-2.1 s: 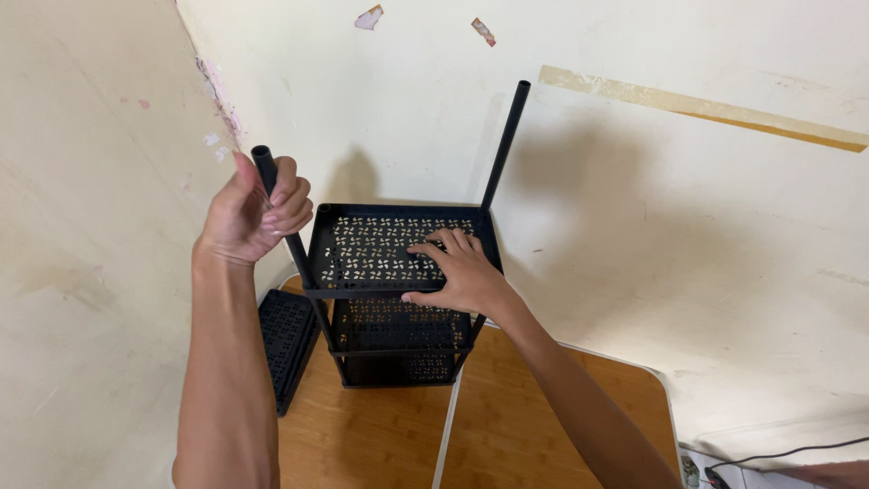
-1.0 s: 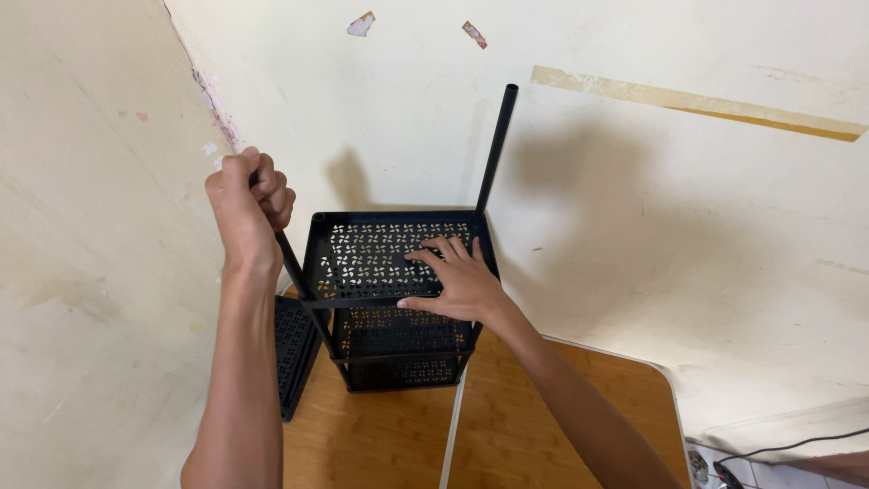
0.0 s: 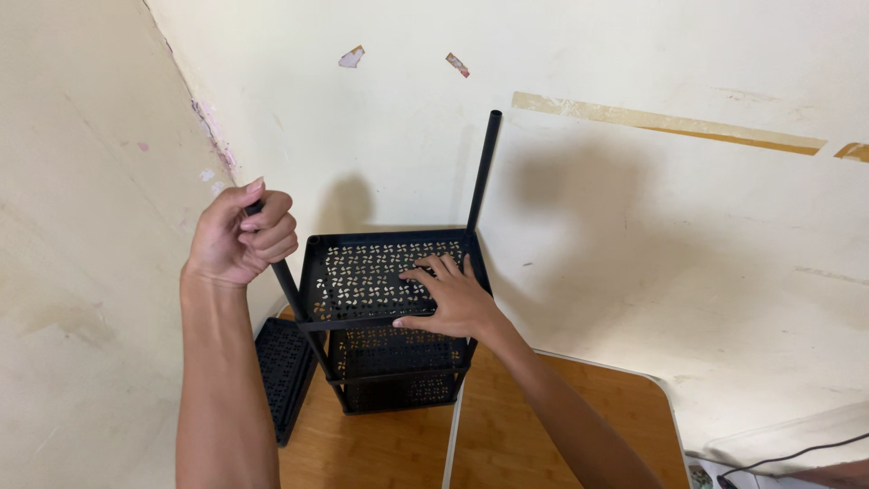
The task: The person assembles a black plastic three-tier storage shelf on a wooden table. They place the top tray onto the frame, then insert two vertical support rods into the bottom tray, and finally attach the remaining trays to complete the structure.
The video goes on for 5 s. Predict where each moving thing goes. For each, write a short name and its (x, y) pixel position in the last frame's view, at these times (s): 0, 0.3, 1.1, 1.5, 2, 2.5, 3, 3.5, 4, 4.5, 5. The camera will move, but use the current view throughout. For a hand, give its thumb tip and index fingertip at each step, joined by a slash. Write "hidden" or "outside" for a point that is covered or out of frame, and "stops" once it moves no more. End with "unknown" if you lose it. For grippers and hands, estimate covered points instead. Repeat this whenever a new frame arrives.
black plastic support rod: (280, 265) (276, 266) (273, 259) (279, 262) (275, 259) (267, 259) (275, 262) (272, 259) (267, 258) (264, 234) (256, 235)
left hand: (257, 178)/(237, 223) (265, 180)/(239, 234) (262, 165)/(264, 225) (267, 162)/(243, 221) (252, 163)/(242, 219) (230, 161)/(255, 218) (255, 169)/(233, 223) (237, 168)/(234, 215) (224, 168)/(240, 208) (249, 175)/(247, 176) (395, 252)/(394, 225)
right hand: (397, 330)/(405, 277) (395, 331)/(403, 278) (394, 329)/(404, 277) (394, 328)/(404, 277) (392, 327)/(408, 271) (392, 327)/(411, 270) (392, 326)/(410, 269) (392, 327)/(410, 271) (388, 328)/(407, 271) (370, 324)/(403, 273) (433, 246)/(440, 242)

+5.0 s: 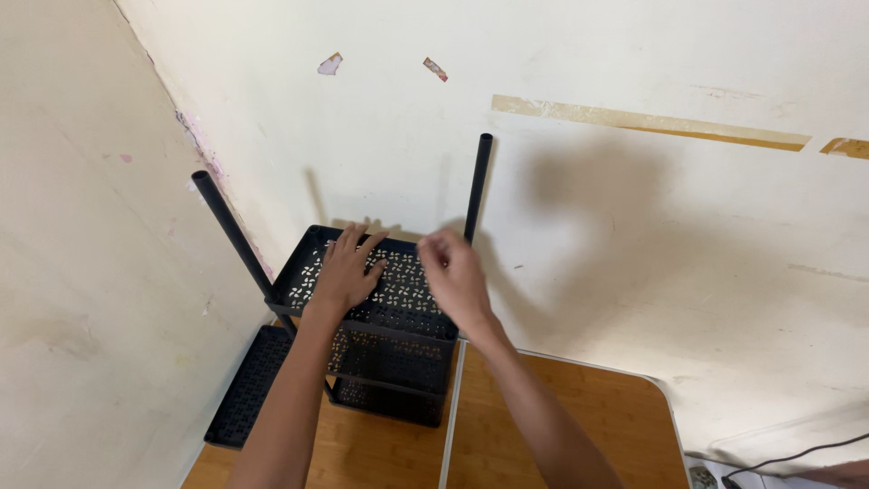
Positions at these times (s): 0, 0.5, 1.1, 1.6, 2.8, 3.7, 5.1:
black plastic support rod: (238, 238) (238, 238) (238, 238) (238, 238) (238, 238) (238, 238) (237, 270)
black plastic support rod: (478, 190) (468, 191) (469, 189) (469, 193) (469, 195) (472, 201) (461, 200)
left hand: (384, 257)/(383, 230) (382, 265)/(379, 234) (384, 267)/(380, 236) (385, 268)/(381, 237) (384, 267)/(380, 237) (384, 270)/(381, 239) (186, 194)/(205, 234)
right hand: (420, 251)/(428, 246) (485, 123)/(463, 152) (490, 124)/(484, 168) (498, 120)/(494, 163) (492, 131)/(474, 164) (487, 132)/(503, 171) (479, 134)/(469, 175)

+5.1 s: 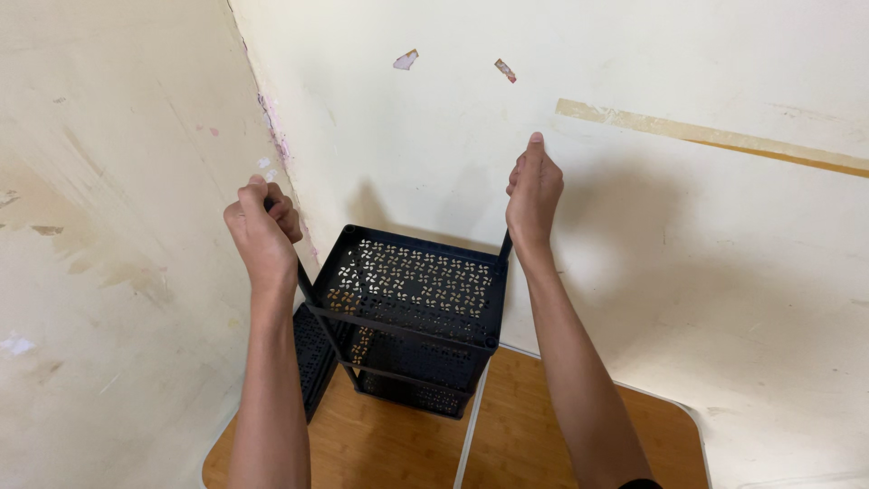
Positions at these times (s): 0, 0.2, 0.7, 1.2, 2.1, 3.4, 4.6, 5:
black plastic support rod: (292, 254) (292, 254) (291, 242) (302, 226) (298, 232) (300, 234) (300, 227) (293, 232)
left hand: (253, 178)/(265, 217) (252, 175)/(263, 215) (258, 164)/(259, 207) (274, 149)/(291, 175) (271, 151)/(268, 188) (266, 149)/(289, 194) (269, 145)/(280, 176) (445, 215)/(443, 199)
right hand: (540, 138)/(525, 179) (541, 134)/(532, 178) (543, 128)/(551, 168) (546, 113)/(531, 145) (552, 130)/(557, 164) (546, 113)/(534, 153) (543, 122)/(532, 145) (544, 128)/(528, 147)

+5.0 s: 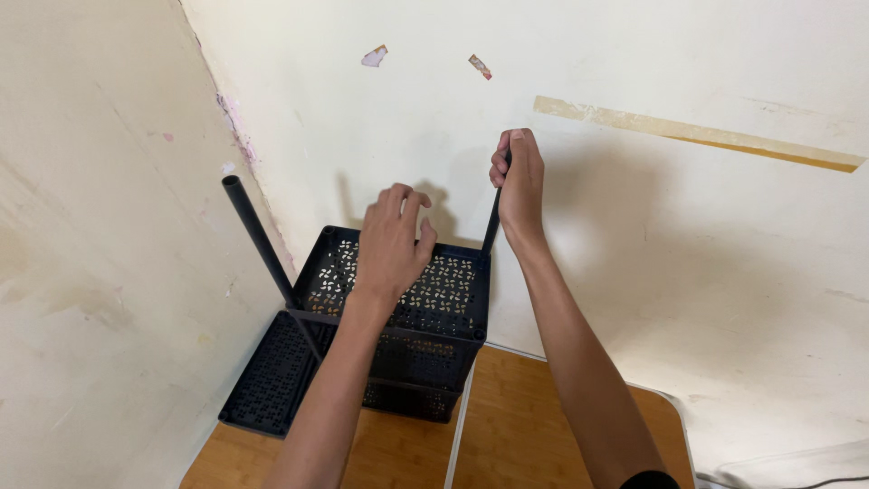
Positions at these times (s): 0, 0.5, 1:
left hand: (422, 224)/(419, 207) (426, 259)/(423, 245) (424, 259)/(424, 248)
right hand: (518, 133)/(503, 152) (518, 129)/(506, 164) (519, 128)/(530, 165)

